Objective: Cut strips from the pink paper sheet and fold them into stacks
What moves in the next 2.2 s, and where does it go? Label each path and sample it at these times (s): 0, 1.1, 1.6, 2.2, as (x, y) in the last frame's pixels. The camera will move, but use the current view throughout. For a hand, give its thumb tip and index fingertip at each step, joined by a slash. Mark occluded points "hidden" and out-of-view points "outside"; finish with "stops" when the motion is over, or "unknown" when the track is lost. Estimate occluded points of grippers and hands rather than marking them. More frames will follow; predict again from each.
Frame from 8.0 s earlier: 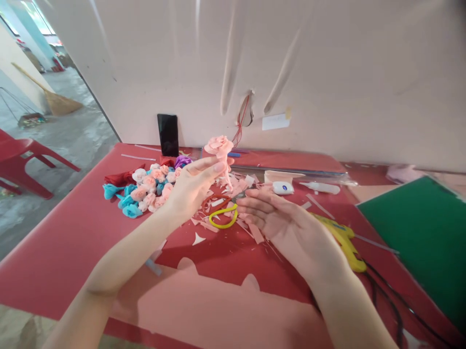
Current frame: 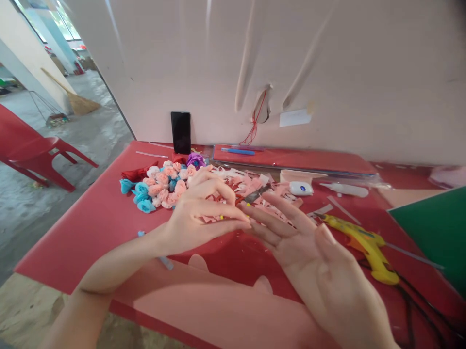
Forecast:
left hand: (254, 221)/(248, 223) (246, 208)/(239, 214) (251, 217)/(246, 225) (269, 234)/(263, 237)
right hand: (316, 212)/(266, 195) (401, 189)/(342, 184) (249, 229)/(244, 232) (272, 224)/(275, 243)

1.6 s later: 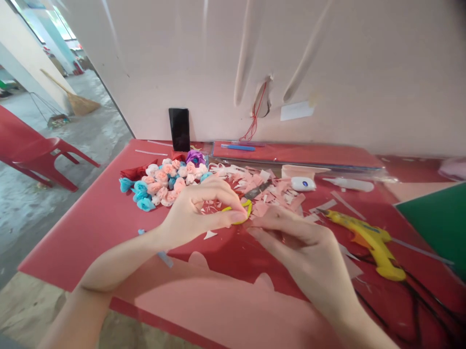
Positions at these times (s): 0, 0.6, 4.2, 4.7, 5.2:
left hand: (249, 214)/(243, 222) (267, 231)/(262, 235) (267, 247)/(297, 248) (277, 271)/(285, 242) (278, 269)/(230, 254)
right hand: (247, 226)/(242, 229) (270, 220)/(274, 240) (261, 332)/(246, 346) (260, 308)/(245, 323) (253, 304)/(245, 315)

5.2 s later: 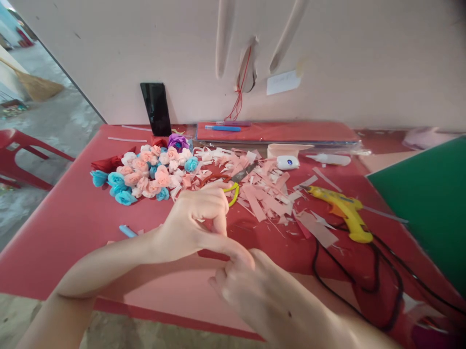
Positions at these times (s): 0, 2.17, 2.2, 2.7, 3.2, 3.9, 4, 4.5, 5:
stack of pink paper petals: hidden (187, 251) (187, 251) (187, 251) (187, 251) (187, 251) (187, 251) (188, 257) (188, 241)
stack of pink paper petals: hidden (252, 260) (252, 260) (252, 260) (252, 260) (252, 260) (252, 260) (251, 270) (250, 244)
left hand: (265, 259)/(214, 246) (227, 217)/(243, 172) (227, 215)/(241, 170) (225, 178)/(232, 159) (205, 208)/(219, 203) (183, 252)/(191, 244) (184, 253)/(187, 250) (181, 255)/(186, 263) (181, 241)/(183, 248)
right hand: (241, 286)/(233, 298) (242, 199)/(239, 211) (244, 195)/(242, 206) (271, 170)/(257, 165) (195, 242)/(184, 233) (253, 265)/(249, 247) (256, 273)/(250, 256) (251, 276)/(244, 269) (250, 245)/(249, 247)

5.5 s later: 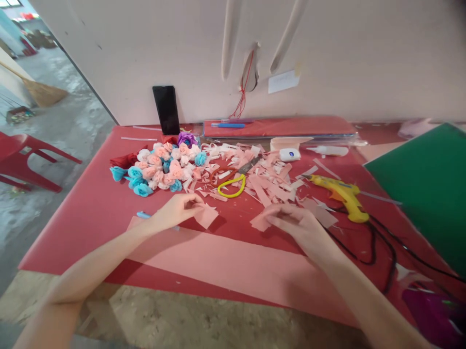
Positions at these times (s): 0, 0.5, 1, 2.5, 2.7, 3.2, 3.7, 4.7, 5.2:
stack of pink paper petals: (205, 215) (232, 196) (237, 194) (238, 207) (240, 207) (241, 206) (233, 210) (224, 220) (233, 204)
stack of pink paper petals: (264, 219) (237, 210) (239, 206) (240, 211) (241, 210) (242, 208) (234, 212) (225, 222) (233, 206)
bunch of pink paper strips: (169, 212) (169, 212) (169, 212) (169, 212) (169, 212) (169, 212) (169, 212) (170, 216) (202, 213)
left hand: (205, 208)/(203, 210) (228, 199)/(231, 195) (230, 205)/(234, 196) (232, 211)/(237, 199) (228, 212)/(237, 198) (232, 212)/(237, 198) (180, 191)/(183, 193) (175, 214)/(165, 225) (210, 208)/(203, 211)
right hand: (263, 215)/(261, 220) (237, 207)/(233, 215) (243, 200)/(238, 207) (235, 208)/(235, 209) (235, 208)/(235, 211) (233, 211)/(230, 204) (232, 211)/(234, 212) (226, 221)/(227, 222) (232, 205)/(235, 208)

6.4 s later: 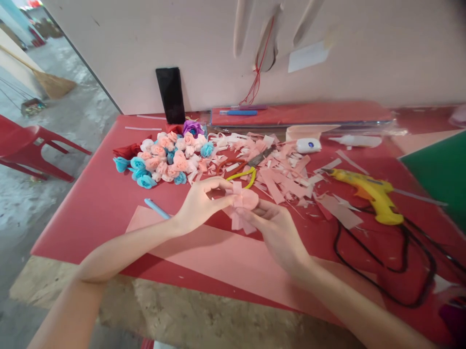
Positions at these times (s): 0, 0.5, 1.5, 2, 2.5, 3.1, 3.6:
stack of pink paper petals: (248, 201) (252, 200) (273, 171) (304, 156) (295, 153) (264, 198) (280, 196)
stack of pink paper petals: (249, 202) (252, 201) (274, 172) (306, 157) (296, 155) (264, 199) (280, 197)
bunch of pink paper strips: (239, 207) (241, 202) (262, 175) (291, 161) (287, 160) (265, 206) (277, 197)
left hand: (238, 196)/(234, 196) (221, 168)/(232, 176) unknown
right hand: (236, 208)/(235, 206) (239, 206)/(236, 204) (269, 180)/(267, 175) (299, 163)/(295, 160) (294, 155)/(283, 161) (263, 197)/(262, 193) (278, 197)/(288, 202)

